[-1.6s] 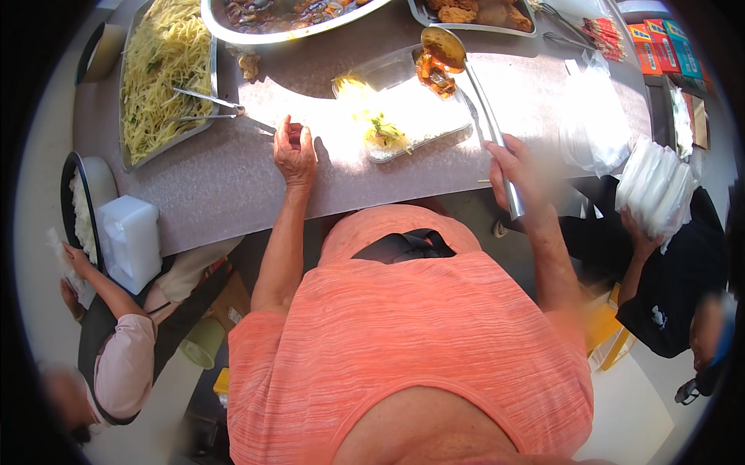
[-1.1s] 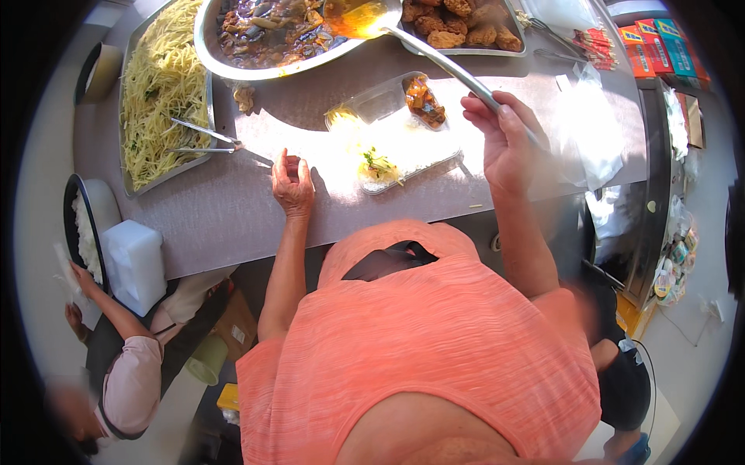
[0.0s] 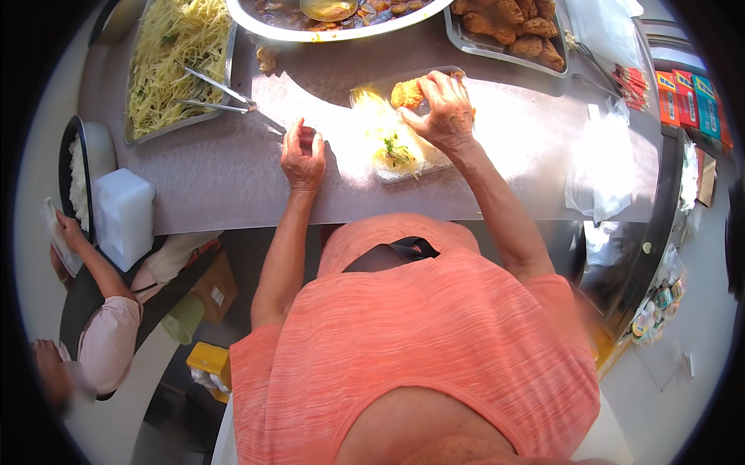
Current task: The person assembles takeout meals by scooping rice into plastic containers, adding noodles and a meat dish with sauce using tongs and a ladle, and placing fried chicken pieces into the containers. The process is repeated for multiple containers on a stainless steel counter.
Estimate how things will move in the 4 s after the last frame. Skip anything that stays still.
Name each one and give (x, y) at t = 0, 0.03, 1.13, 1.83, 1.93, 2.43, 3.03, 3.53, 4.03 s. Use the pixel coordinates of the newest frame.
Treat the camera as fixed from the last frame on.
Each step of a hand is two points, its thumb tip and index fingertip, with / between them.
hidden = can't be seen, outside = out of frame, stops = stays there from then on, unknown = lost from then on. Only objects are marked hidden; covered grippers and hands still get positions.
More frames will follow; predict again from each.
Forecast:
metal tongs: (221, 95) (221, 95) (221, 95) (191, 74) (185, 71) (185, 92) (180, 94) (176, 97) (190, 146)
clear plastic meal container: (410, 126) (410, 126) (383, 137) stops
clear plastic meal container: hidden hidden (129, 224) (193, 204) (192, 200) (190, 192) (190, 188) (192, 183) (196, 183)
portion of yellow noodles: hidden hidden hidden hidden hidden hidden hidden (154, 114) (158, 161)
left hand: (317, 138)/(301, 120) (318, 138)/(301, 119) (260, 194)/(246, 181) (209, 234)/(209, 229) (203, 232)/(203, 226) (201, 217)/(201, 213) (200, 214)/(199, 210) stops
right hand: (411, 105)/(428, 83) (407, 107)/(424, 84) (270, 116)/(261, 96) (216, 71)/(237, 78) (206, 69)/(224, 75) (215, 85)/(217, 67) (206, 90)/(216, 78) (207, 94)/(214, 82) (233, 143)/(226, 127)

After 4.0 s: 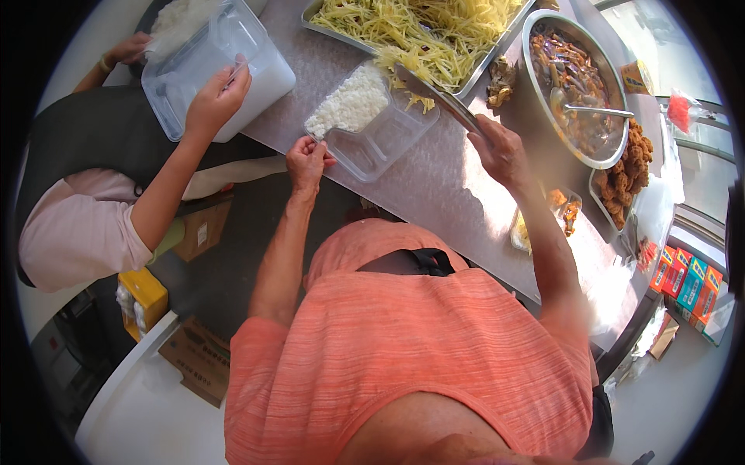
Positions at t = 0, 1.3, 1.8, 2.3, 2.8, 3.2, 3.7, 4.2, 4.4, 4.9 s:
metal tongs: (442, 100) (442, 96) (441, 109) (464, 72) (468, 59) (462, 80) (441, 119) (457, 106) (469, 79) (473, 69)
portion of yellow noodles: (405, 74) (412, 104) (412, 105) (414, 108) (414, 108) (414, 108) (404, 106) stops
left hand: (325, 141)/(322, 138) (322, 145)/(319, 143) (321, 145)/(319, 143) (352, 113)/(342, 100) (408, 87)/(403, 77) (371, 105)/(367, 98) (357, 117)/(353, 110) (384, 73)/(380, 64) (387, 70)/(382, 65) (380, 92)/(385, 83)
right hand: (470, 135)/(475, 119) (467, 129)/(476, 119) (467, 143)/(475, 132) (486, 107)/(502, 97) (485, 90)/(484, 85) (486, 121)/(488, 115) (469, 158)/(478, 143) (476, 151)/(488, 134) (478, 118)/(496, 104) (431, 148)/(441, 135)

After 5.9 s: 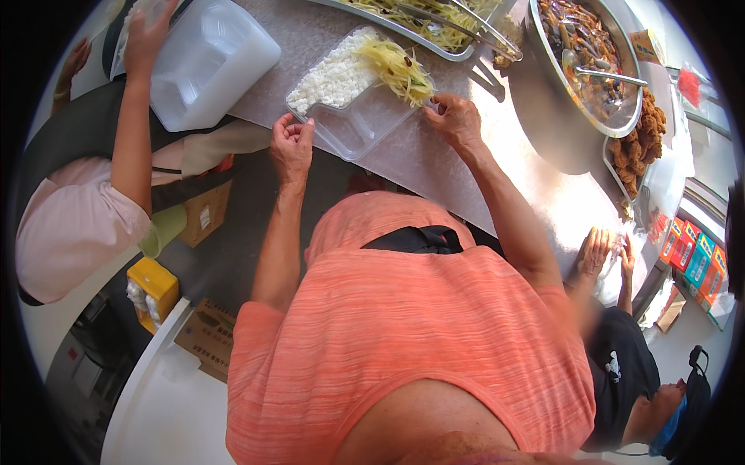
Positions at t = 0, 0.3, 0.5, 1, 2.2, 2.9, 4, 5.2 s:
clear plastic meal container: (360, 94) (360, 94) (358, 97) (347, 105) (349, 114) (359, 117) (414, 124) (461, 133)
portion of yellow noodles: (397, 71) (398, 71) (396, 77) (381, 76) (389, 94) (404, 103) (453, 108) (492, 116)
left hand: (311, 120)/(293, 113) (317, 124)/(299, 114) (313, 126)/(295, 114) (310, 134)/(292, 120) (304, 143)/(288, 128) (309, 141)/(293, 122) (368, 148)/(349, 127) (415, 151)/(410, 137)
right hand: (430, 108)/(433, 106) (426, 112)/(429, 109) (438, 114)/(441, 112) (405, 85)/(408, 84) (454, 116)/(459, 113) (444, 110)/(443, 106) (485, 122)/(484, 121) (512, 129)/(514, 124)

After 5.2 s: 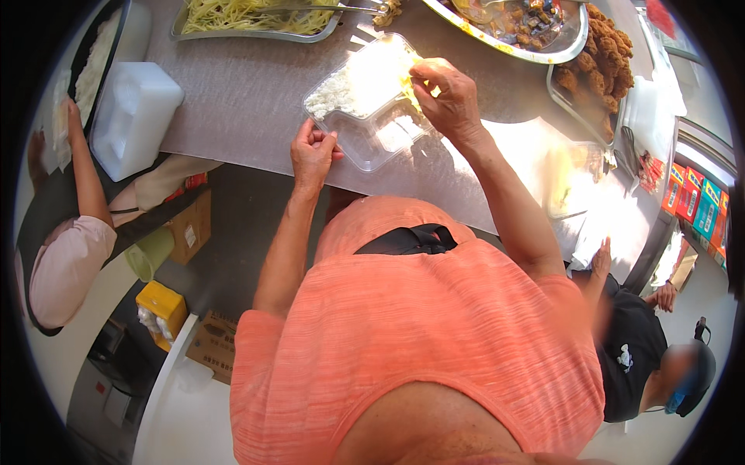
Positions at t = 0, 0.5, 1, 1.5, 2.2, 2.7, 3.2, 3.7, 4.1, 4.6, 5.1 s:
long steel ladle: (512, 3) outside outside outside (516, 24) (528, 21) (534, 27) (540, 22) (547, 25) (486, 48) (432, 103)
clear plastic meal container: (372, 102) (378, 107) (374, 110) (373, 106) (371, 104) (386, 97) (387, 99) (370, 100) (372, 107) stops
portion of yellow noodles: (407, 77) (419, 92) (415, 94) (415, 91) (409, 85) (402, 57) (404, 56) (324, 109) (345, 138) stops
left hand: (334, 132)/(329, 120) (331, 137)/(324, 125) (329, 139)/(313, 124) (329, 135)/(314, 121) (327, 137)/(312, 125) (321, 123)/(319, 120) (334, 88)/(335, 82) (395, 157)/(392, 155) (320, 163)/(317, 166) (334, 156)/(323, 150) (339, 154)/(324, 146)
right hand: (414, 82)/(414, 76) (575, 6)/(571, 4) outside (507, 9)/outside (535, 36)/(525, 28) (560, 33)/(546, 26) (564, 35)/(553, 29) (568, 32)/(556, 26) (570, 34)/(559, 26) (541, 63)/(525, 56) (451, 139)/(448, 125)

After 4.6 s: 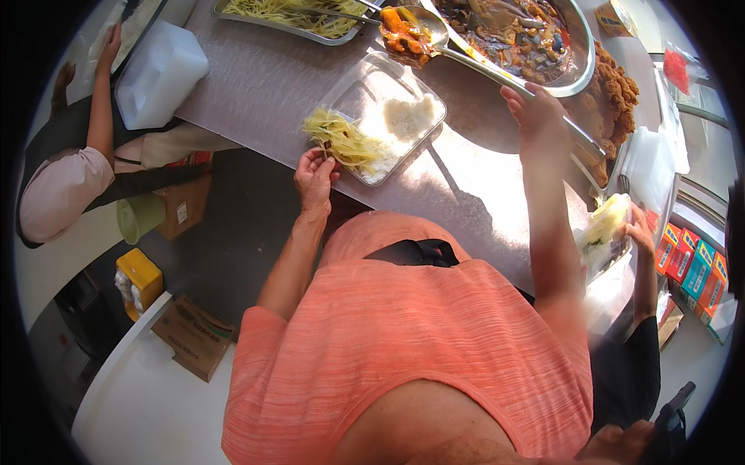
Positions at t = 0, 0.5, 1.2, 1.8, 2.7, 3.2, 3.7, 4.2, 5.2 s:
long steel ladle: (489, 72) (419, 120) (434, 117) (446, 127) (545, 72) (545, 72) (532, 71) (561, 36) (561, 36)
clear plastic meal container: (378, 119) (378, 118) (377, 118) (376, 120) (484, 168) (522, 180) stops
crumpled stained rag: (409, 21) (409, 21) (409, 21) (409, 21) (409, 21) (416, 19) (397, 72) (382, 60) (382, 60)
portion of yellow noodles: (345, 138) (345, 140) (342, 140) (339, 139) (462, 146) (513, 146) stops
left hand: (331, 157)/(323, 149) (336, 156)/(324, 145) (335, 155)/(323, 143) (331, 153)/(318, 137) (435, 147)/(439, 126) (421, 48)/(429, 31) (394, 109)/(394, 86) (418, 114)/(429, 100) (371, 92)/(372, 68)
right hand: (540, 92)/(526, 85) (442, 155)/(440, 139) (453, 157)/(452, 145) (455, 147)/(452, 140) (564, 88)/(564, 85) (562, 109)/(563, 101) (552, 108)/(550, 99) (500, 143)/(505, 130) (592, 91)/(590, 99)

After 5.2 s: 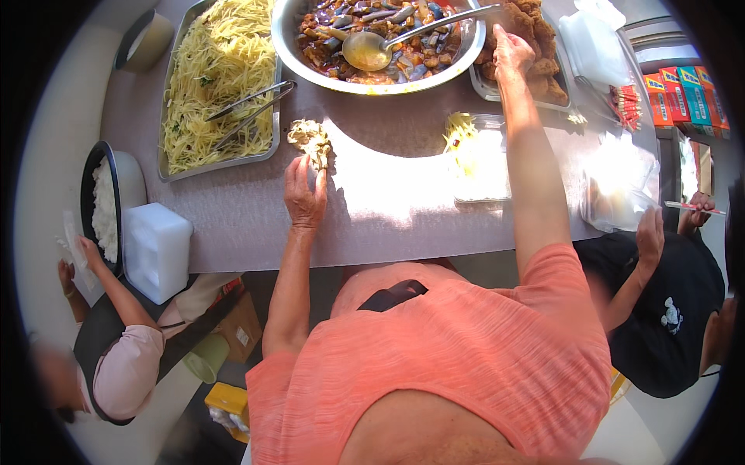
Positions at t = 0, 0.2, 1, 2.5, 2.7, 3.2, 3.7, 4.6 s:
crumpled stained rag: (310, 142) (310, 142) (310, 142) (317, 141) (339, 160) (342, 151) (300, 142) (300, 142)
left hand: (321, 173)/(307, 155) (317, 174)/(305, 160) (319, 173)/(307, 159) (327, 166)/(324, 159) (339, 182)/(338, 173) (296, 217)/(288, 205) (267, 233)/(262, 222) (262, 255)/(255, 248)
right hand: (493, 27)/(498, 35) (466, 20)/(469, 16) (420, 18)/(421, 16) (389, 179)/(386, 158) (354, 184)/(349, 160) (358, 159)/(359, 133) (339, 114)/(340, 81) (278, 102)/(280, 90)

